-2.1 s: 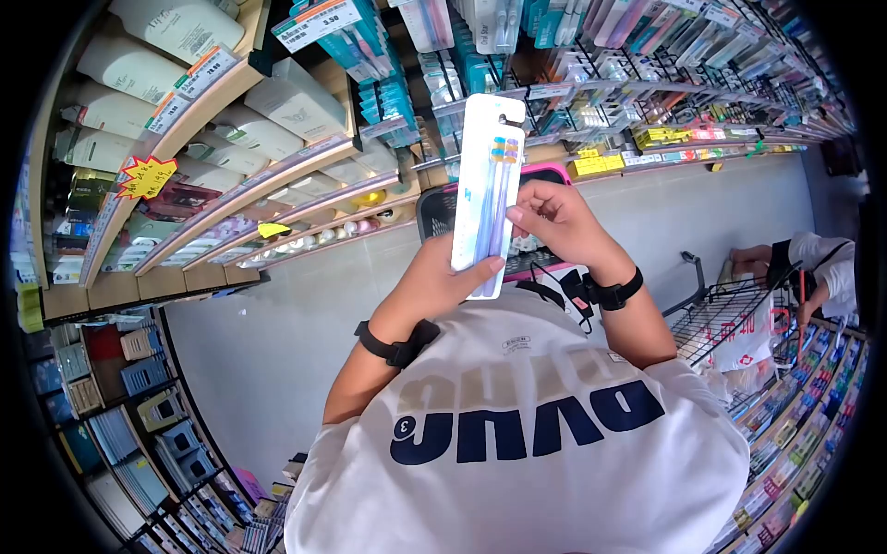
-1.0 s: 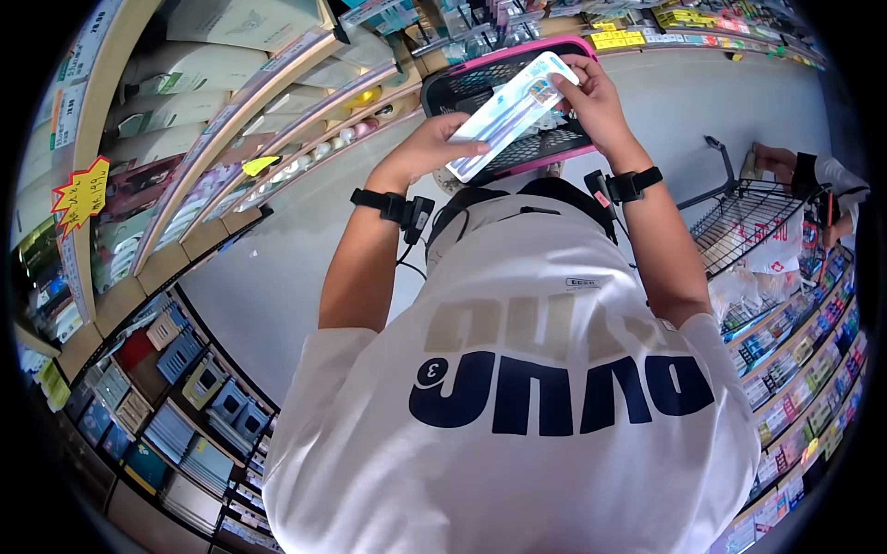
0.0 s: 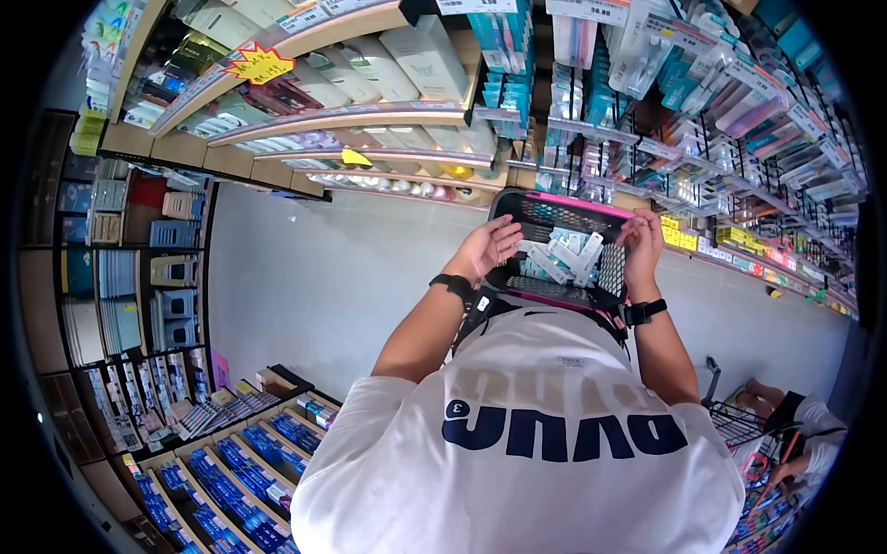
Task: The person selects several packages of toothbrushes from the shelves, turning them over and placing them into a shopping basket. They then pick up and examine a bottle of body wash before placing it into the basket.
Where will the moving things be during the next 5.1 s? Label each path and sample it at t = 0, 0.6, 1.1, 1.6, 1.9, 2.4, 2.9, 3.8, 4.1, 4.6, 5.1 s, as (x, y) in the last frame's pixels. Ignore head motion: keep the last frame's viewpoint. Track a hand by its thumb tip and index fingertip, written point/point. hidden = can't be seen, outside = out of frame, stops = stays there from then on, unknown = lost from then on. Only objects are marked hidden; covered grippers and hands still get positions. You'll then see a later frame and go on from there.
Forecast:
white square pump bottle of body wash: (427, 58) (427, 58) (431, 61) (413, 73) (424, 101) (456, 206) (417, 295) (236, 256) (241, 240) (278, 192) (293, 190)
left hand: (502, 220)/(512, 218) (341, 142)/(354, 138) (308, 158)/(320, 155) (309, 159)/(321, 158) (317, 160)/(328, 160) (324, 234)/(338, 227) (361, 315)/(371, 264) (223, 294)/(246, 266) (225, 277)/(253, 249) (262, 230)/(286, 208) (278, 225)/(301, 202)
right hand: (639, 219)/(634, 212) (563, 104)/(530, 102) (412, 69)/(452, 37) (394, 98)/(411, 60) (421, 114)/(420, 80) (448, 225)/(458, 184) (399, 316)/(418, 275) (225, 275)/(231, 258) (227, 263)/(231, 234) (260, 207)/(268, 177) (274, 206)/(281, 172)

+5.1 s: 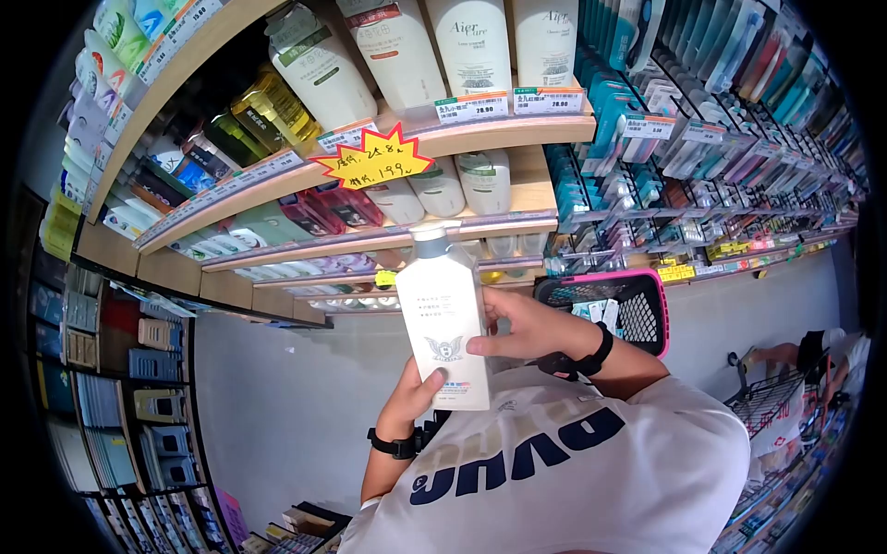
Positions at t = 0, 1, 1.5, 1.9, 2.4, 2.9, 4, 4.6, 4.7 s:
white square pump bottle of body wash: (445, 325) (364, 320) (448, 301) (396, 314) (385, 316) (431, 300) (407, 305) (244, 423) (233, 426)
left hand: (445, 371)/(451, 338) (370, 375)/(388, 332) (445, 359)/(465, 311) (429, 364)/(422, 330) (411, 368)/(408, 330) (416, 357)/(439, 316) (411, 347)/(407, 314) (256, 445)/(265, 431) (243, 444)/(251, 432)
right hand: (471, 349)/(450, 305) (370, 360)/(376, 321) (458, 338)/(458, 290) (429, 338)/(421, 311) (421, 342)/(414, 314) (442, 333)/(443, 292) (422, 329)/(405, 294) (235, 423)/(243, 412) (222, 425)/(231, 414)

